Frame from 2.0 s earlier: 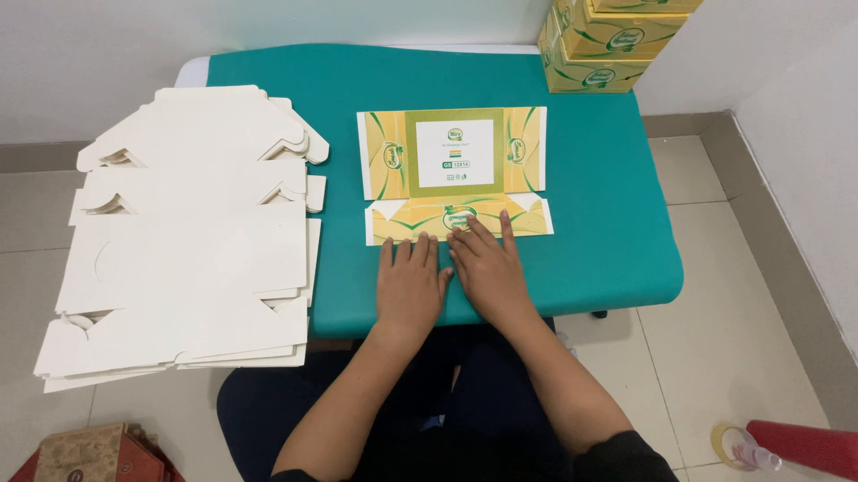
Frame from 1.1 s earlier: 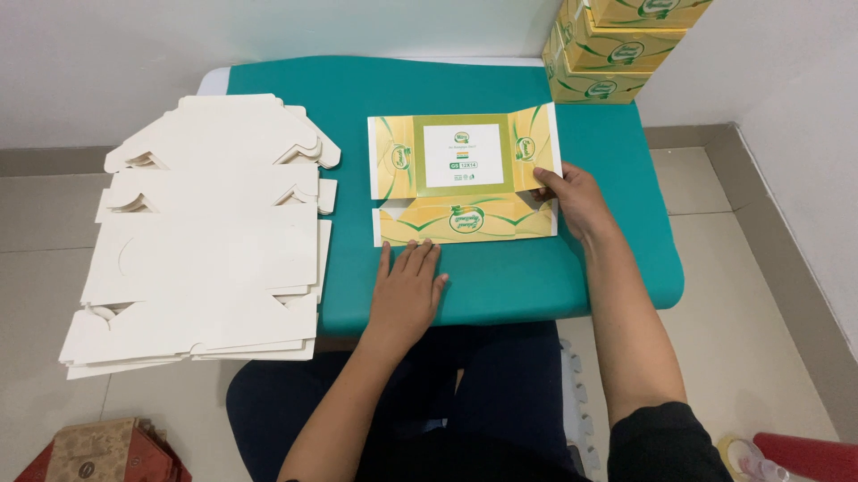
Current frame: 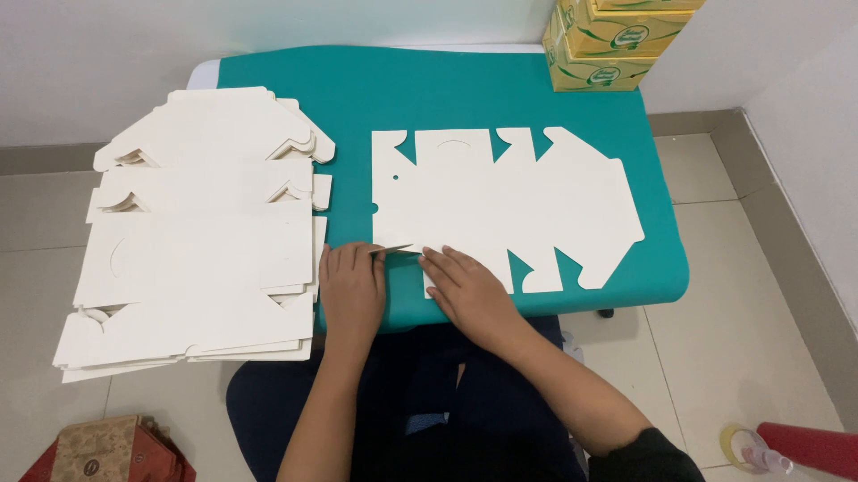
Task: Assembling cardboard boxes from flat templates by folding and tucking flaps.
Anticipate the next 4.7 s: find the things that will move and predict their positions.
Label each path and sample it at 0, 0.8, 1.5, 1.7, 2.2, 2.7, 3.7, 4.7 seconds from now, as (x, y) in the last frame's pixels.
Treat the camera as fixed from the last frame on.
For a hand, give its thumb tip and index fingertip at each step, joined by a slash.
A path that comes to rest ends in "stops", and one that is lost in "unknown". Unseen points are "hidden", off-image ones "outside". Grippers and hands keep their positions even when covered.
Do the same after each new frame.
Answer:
left hand: (381, 256)/(376, 254) (402, 279)/(396, 248) (399, 277)/(405, 240) (400, 283)/(416, 243) (438, 271)/(405, 236) (454, 285)/(423, 243) (450, 280)/(423, 244) (482, 269)/(495, 230)
right hand: (427, 290)/(419, 260) (413, 274)/(403, 246) (423, 275)/(411, 254) (439, 303)/(431, 251) (479, 224)/(517, 180) (480, 234)/(484, 225) (475, 254)/(480, 246) (483, 273)/(484, 250)

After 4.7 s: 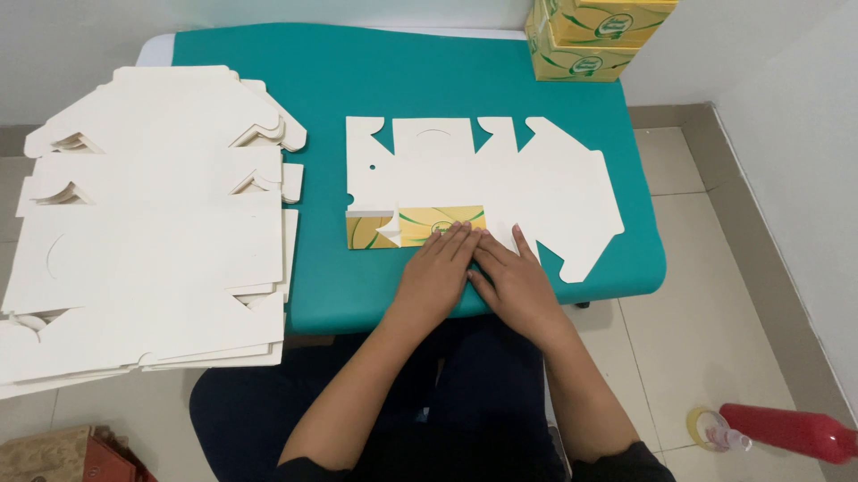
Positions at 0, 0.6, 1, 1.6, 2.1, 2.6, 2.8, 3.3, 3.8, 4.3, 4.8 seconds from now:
yellow and white cardboard box template: (480, 193) (471, 190) (467, 186) stops
left hand: (466, 268)/(480, 228) (483, 262)/(476, 232) (476, 264)/(474, 230) (480, 260)/(477, 232) (476, 262)/(475, 232) (489, 258)/(476, 233) stops
right hand: (467, 273)/(468, 249) (507, 290)/(503, 257) (520, 234)/(536, 216) (491, 247)/(492, 231) (494, 253)/(489, 233) (539, 246)/(535, 233) (535, 264)/(537, 237) (572, 219)/(602, 192) (535, 236)/(537, 223) (577, 217)/(586, 220) (573, 216)/(591, 196)

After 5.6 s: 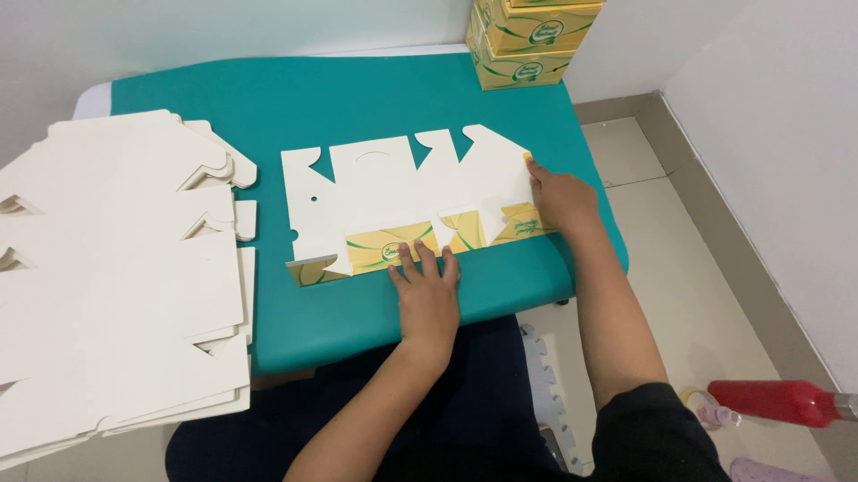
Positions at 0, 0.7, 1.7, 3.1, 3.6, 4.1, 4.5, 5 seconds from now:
yellow and white cardboard box template: (418, 204) (438, 206) (491, 233) (423, 232) (426, 223) stops
left hand: (453, 276)/(441, 253) (494, 284)/(481, 244) (349, 278)/(332, 252) (342, 300)/(314, 274) (373, 305)/(330, 270) (375, 303)/(335, 269) (374, 305)/(355, 265) (394, 311)/(392, 265)
right hand: (537, 178)/(534, 165) (544, 277)/(550, 281) (384, 307)/(405, 259) (341, 269)/(345, 257) (385, 300)/(370, 277) (378, 303)/(370, 279) (376, 304)/(372, 278) (425, 319)/(426, 262)

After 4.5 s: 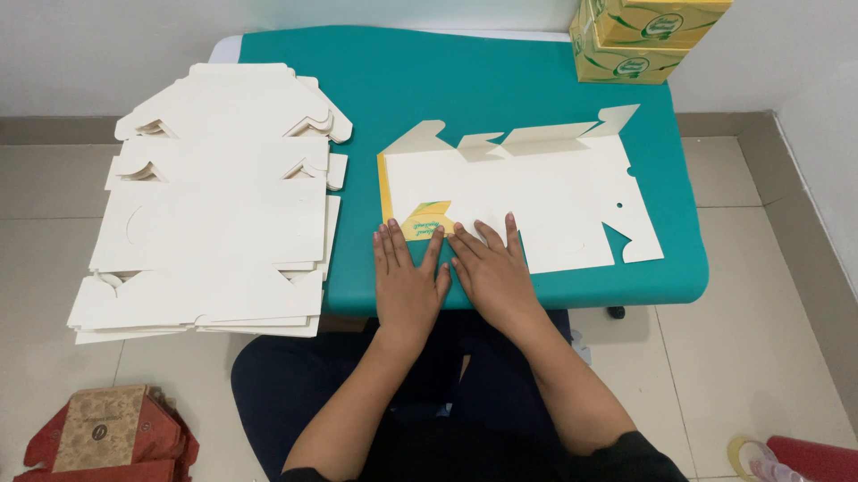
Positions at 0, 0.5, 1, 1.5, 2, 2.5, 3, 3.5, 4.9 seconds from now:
yellow and white cardboard box template: (512, 193) (511, 194) (501, 199) (496, 197) (498, 197) (496, 196) (491, 196) stops
left hand: (447, 265)/(434, 225) (466, 272)/(469, 230) (456, 278)/(462, 234) (469, 271)/(467, 235) (470, 270)/(467, 237) (476, 276)/(480, 234) (479, 272)/(495, 232) (477, 266)/(503, 219) (476, 272)/(498, 228)
right hand: (452, 261)/(450, 238) (496, 283)/(504, 231) (485, 234)/(518, 193) (478, 254)/(475, 233) (485, 265)/(479, 240) (485, 276)/(483, 247) (525, 286)/(523, 254) (550, 217)/(573, 218) (554, 248)/(554, 228)

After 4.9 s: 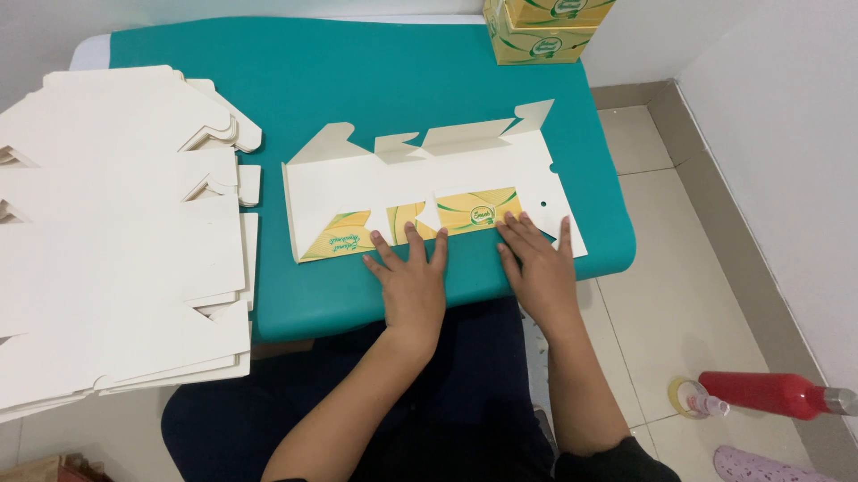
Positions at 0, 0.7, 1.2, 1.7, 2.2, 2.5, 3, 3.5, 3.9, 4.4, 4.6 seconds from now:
yellow and white cardboard box template: (426, 190) (425, 189) (425, 190) (417, 163) (379, 91) (376, 86) (380, 79) stops
left hand: (422, 278)/(439, 230) (423, 276)/(440, 229) (425, 274)/(442, 229) (441, 244)/(411, 204) (415, 160)/(380, 134) (431, 127)/(424, 96) (424, 118)/(423, 98) (424, 121)/(423, 100) (349, 106)/(341, 77) (348, 114)/(336, 100) (348, 124)/(342, 126)
right hand: (498, 246)/(496, 225) (578, 241)/(580, 217) (539, 205)/(563, 193) (540, 205)/(535, 170) (469, 124)/(465, 121) (462, 120)/(459, 115) (464, 102)/(465, 99) (455, 108)/(453, 98) (463, 101)/(445, 81) (459, 105)/(441, 90) (455, 103)/(439, 89)

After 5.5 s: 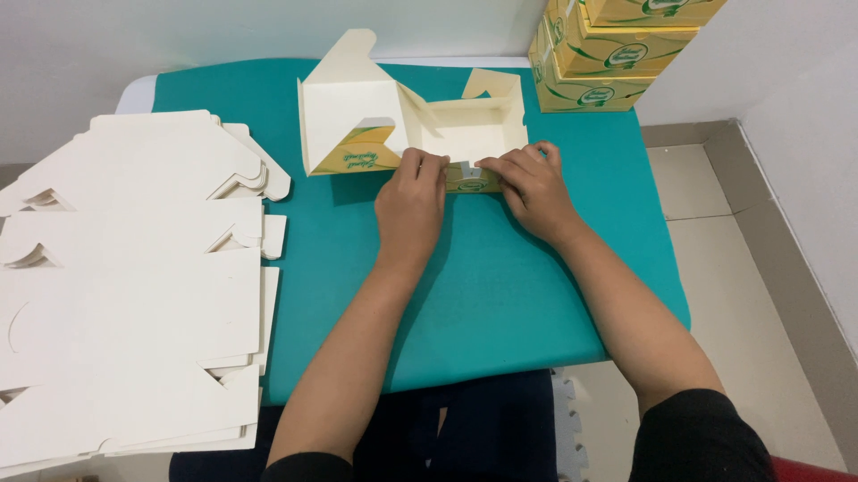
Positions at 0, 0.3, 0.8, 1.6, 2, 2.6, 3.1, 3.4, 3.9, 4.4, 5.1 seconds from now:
yellow and white cardboard box template: (422, 131) (435, 124) (430, 122) (434, 144) (422, 141) (467, 119) (450, 130) (439, 130) (456, 133) (467, 139) (465, 140)
left hand: (437, 167)/(439, 166) (456, 169)/(462, 160) (451, 173)/(455, 172) (434, 141)/(408, 127) (486, 195)/(444, 156) (424, 188)/(442, 157) (406, 186)/(401, 188) (384, 177)/(380, 180) (421, 195)/(422, 193) (426, 195)/(422, 193) (424, 202)/(427, 194)
right hand: (499, 173)/(479, 163) (499, 171)/(480, 161) (520, 162)/(505, 136) (510, 173)/(508, 157) (509, 174)/(490, 178) (484, 181)/(477, 175) (485, 178)/(483, 178) (491, 178)/(489, 181) (483, 178)/(479, 172) (466, 188)/(458, 176) (470, 191)/(449, 177)

